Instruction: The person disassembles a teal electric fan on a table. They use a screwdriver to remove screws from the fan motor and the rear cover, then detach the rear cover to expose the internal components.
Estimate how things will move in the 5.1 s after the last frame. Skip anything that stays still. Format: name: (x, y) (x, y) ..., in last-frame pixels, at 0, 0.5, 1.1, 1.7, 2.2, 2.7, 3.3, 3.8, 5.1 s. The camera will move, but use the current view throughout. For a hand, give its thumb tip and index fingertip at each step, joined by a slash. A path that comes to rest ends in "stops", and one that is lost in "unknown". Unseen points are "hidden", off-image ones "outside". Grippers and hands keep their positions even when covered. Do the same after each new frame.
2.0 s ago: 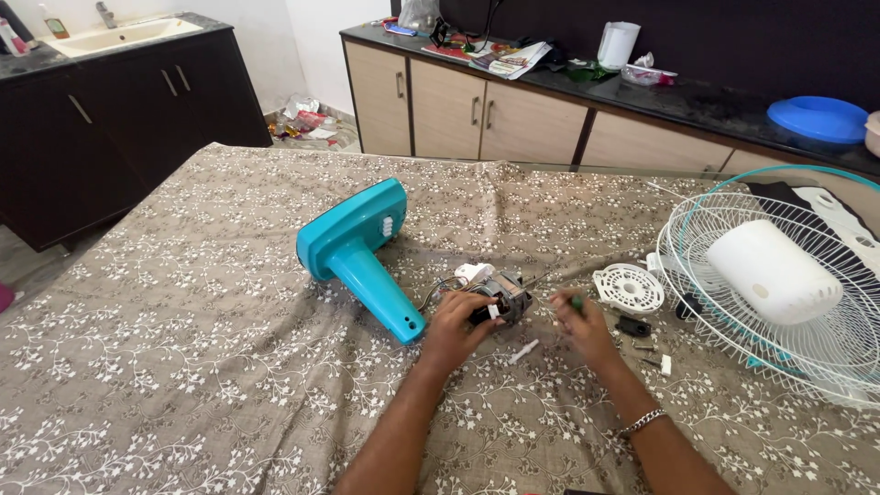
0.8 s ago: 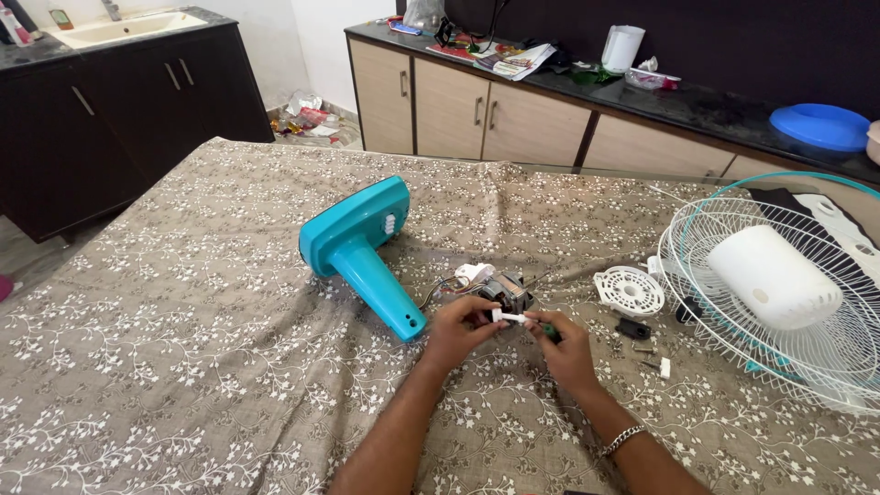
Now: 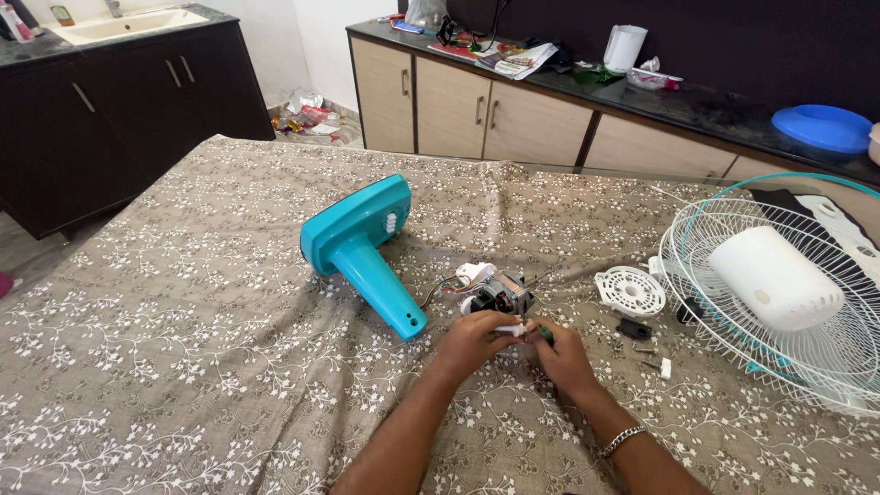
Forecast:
green screwdriver: (545, 333) (592, 314) (692, 346) (633, 338) (520, 324) (526, 328) (526, 334) (546, 320) (529, 320)
white plastic shaft: (507, 329) (552, 300) (664, 328) (669, 338) (673, 347) stops
small white plastic gear: (520, 330) (564, 302) (675, 333) (674, 341) stops
left hand: (516, 340)/(514, 321) (510, 322)/(495, 304) (477, 300)/(464, 286) (467, 296)/(470, 295) (486, 338)/(487, 310) (484, 320)/(477, 304) (488, 355)/(476, 286) (504, 333)/(483, 290) (378, 261)/(362, 259)
right hand: (531, 332)/(525, 328) (576, 307)/(565, 311) (684, 352)/(683, 345) (619, 340)/(621, 337) (500, 348)/(514, 295) (503, 341)/(508, 308) (504, 344)/(506, 311) (533, 316)/(550, 285) (505, 326)/(532, 297)

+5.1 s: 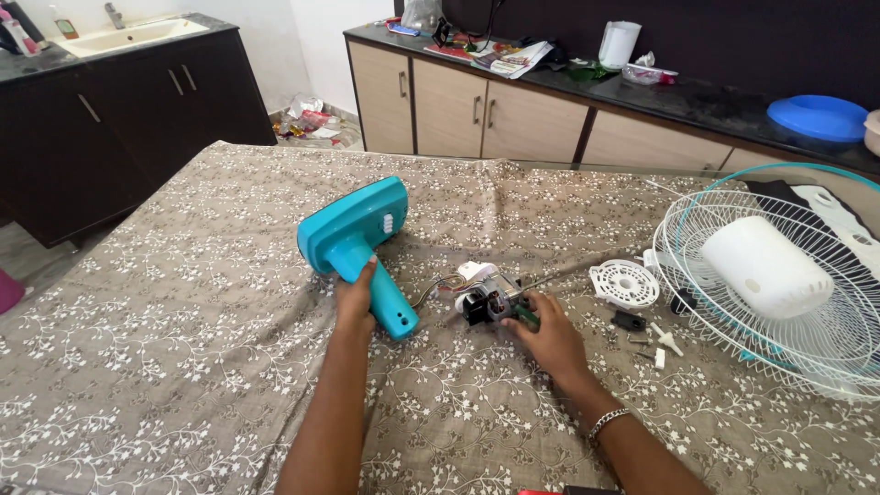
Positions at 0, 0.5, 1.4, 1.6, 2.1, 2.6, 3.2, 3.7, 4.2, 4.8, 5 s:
teal fan base with black bottom: (355, 245) (364, 255) (503, 281) (525, 330) (567, 350) (577, 348) (561, 332) (513, 292) stops
metal fan motor: (495, 300) (499, 294) hidden hidden (498, 278) (508, 276) (481, 263) (432, 241) (431, 245) stops
green screwdriver: (524, 315) (550, 284) (614, 316) (634, 323) hidden hidden hidden hidden (584, 287) (641, 279) (616, 274)
small silver screw: hidden hidden hidden (444, 270) (492, 313) (510, 309) (495, 288) (451, 256) (449, 268) hidden hidden
left hand: (373, 261)/(358, 259) (370, 266)/(388, 266) (538, 322)/(523, 284) (538, 328)/(522, 282) (501, 297)/(491, 248) (510, 307)/(505, 260) (498, 271)/(472, 245) (459, 240)/(398, 228) (449, 234)/(399, 238) (452, 278)/(458, 272) (440, 273)/(454, 273)
right hand: (500, 322)/(526, 293) (529, 298)/(545, 295) (590, 309)/(588, 290) (608, 313)/(598, 295) (658, 339)/(634, 318) (666, 342)/(642, 319) (647, 333)/(630, 309) (585, 281)/(573, 271) (568, 279)/(559, 269) (626, 256)/(625, 253) (645, 259)/(629, 245)

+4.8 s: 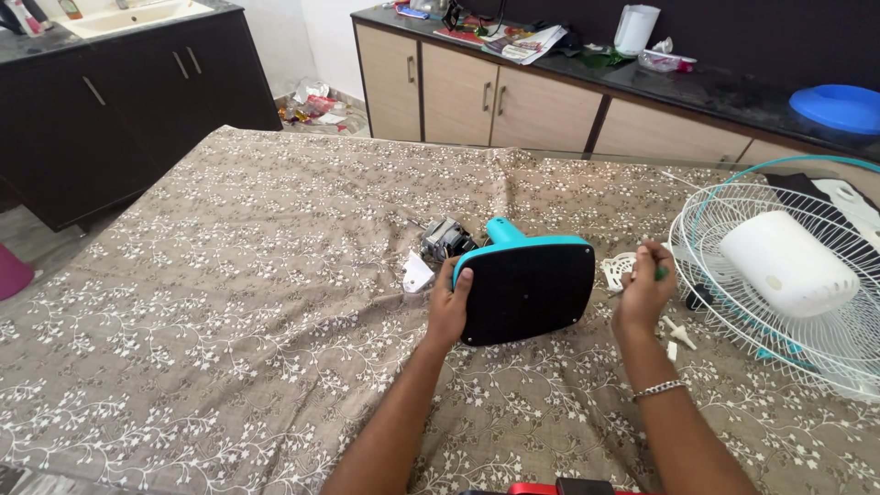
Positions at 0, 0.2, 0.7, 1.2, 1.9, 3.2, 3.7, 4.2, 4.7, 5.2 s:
teal fan base with black bottom: (524, 286) (525, 284) (530, 283) (530, 269) (529, 280) stops
green screwdriver: (659, 272) (633, 266) (528, 267) (515, 274) (506, 282) (474, 289) stops
right hand: (643, 249)/(643, 245) (665, 252)/(649, 238) (516, 272)/(516, 257) (502, 277)/(503, 263) (493, 282)/(495, 267) (479, 305)/(465, 298) (466, 313)/(462, 303) (469, 303)/(469, 289) (480, 307)/(468, 299) (470, 308)/(465, 293)

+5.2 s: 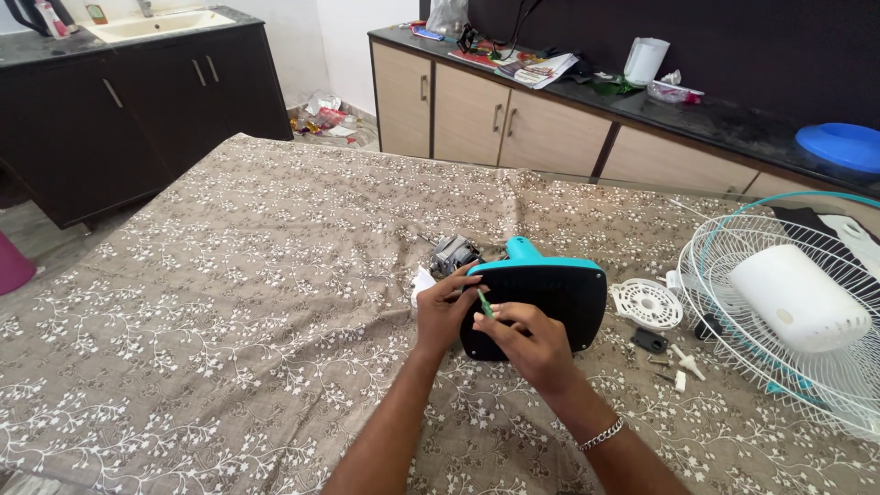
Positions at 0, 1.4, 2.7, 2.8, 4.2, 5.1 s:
right hand: (483, 328)/(479, 314) (480, 325)/(474, 314) (488, 334)/(478, 329) (484, 342)/(478, 336) (483, 336)/(478, 330) (484, 343)/(476, 338)

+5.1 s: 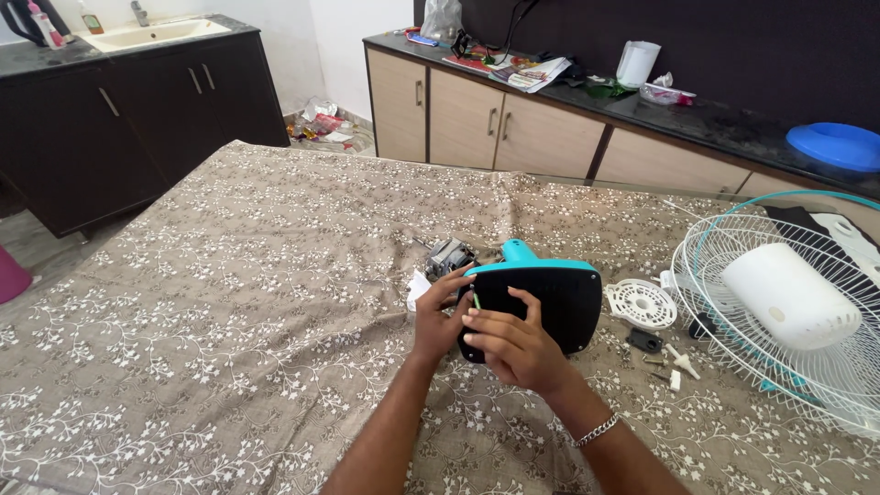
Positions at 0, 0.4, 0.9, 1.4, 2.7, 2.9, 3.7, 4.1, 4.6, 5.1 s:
teal fan base with black bottom: (531, 304) (531, 304) (531, 304) (518, 303) stops
green screwdriver: (476, 301) (476, 311) (476, 315) (511, 315) (575, 346) (617, 349) (620, 376) (635, 350) (648, 292) (610, 310)
small silver screw: hidden (473, 286) (472, 291) (458, 280) (542, 342) hidden hidden hidden hidden hidden
left hand: (471, 293)/(473, 275) (472, 294)/(477, 274) (474, 293)/(476, 275) (458, 282)/(454, 275) (540, 365)/(528, 343) (517, 323)/(505, 306) (484, 301)/(442, 276) (476, 293)/(441, 272) (575, 288)/(572, 252) (576, 284)/(576, 268)
right hand: (480, 344)/(471, 339) (474, 348)/(472, 343) (469, 352)/(478, 339) (499, 318)/(504, 307) (553, 341)/(540, 340) (592, 343)/(585, 338) (604, 386)/(607, 384) (619, 349)/(617, 351) (639, 301)/(645, 293) (596, 308)/(604, 301)

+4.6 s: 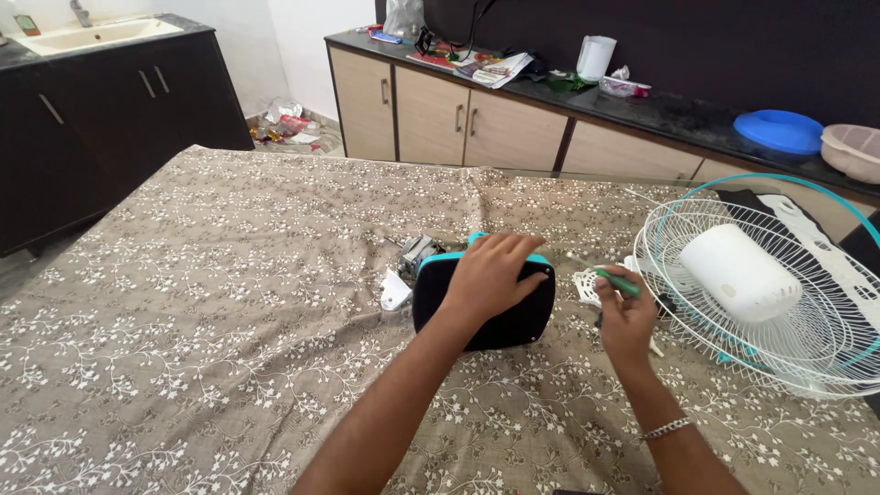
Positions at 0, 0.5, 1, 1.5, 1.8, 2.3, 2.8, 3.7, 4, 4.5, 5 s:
green screwdriver: (609, 278) (574, 296) (560, 304) (566, 296) (565, 284) (551, 280) (551, 281) (562, 280) (556, 278) (560, 283) (553, 283)
left hand: (539, 277)/(535, 242) (541, 274)/(540, 258) (541, 268)/(539, 260) (540, 269)/(536, 264) (541, 268)/(536, 262) (541, 273)/(539, 266) (540, 269)/(539, 263) (549, 280)/(544, 251) (541, 269)/(536, 263) (538, 267)/(534, 261) (538, 268)/(537, 254)
right hand: (601, 286)/(606, 279) (561, 296)/(568, 288) (544, 298)/(556, 292) (549, 294)/(564, 289) (555, 289)/(564, 286) (547, 301)/(552, 294) (548, 304)/(555, 296) (563, 291)/(566, 278) (563, 297)/(564, 285) (556, 302)/(556, 290) (548, 304)/(554, 292)

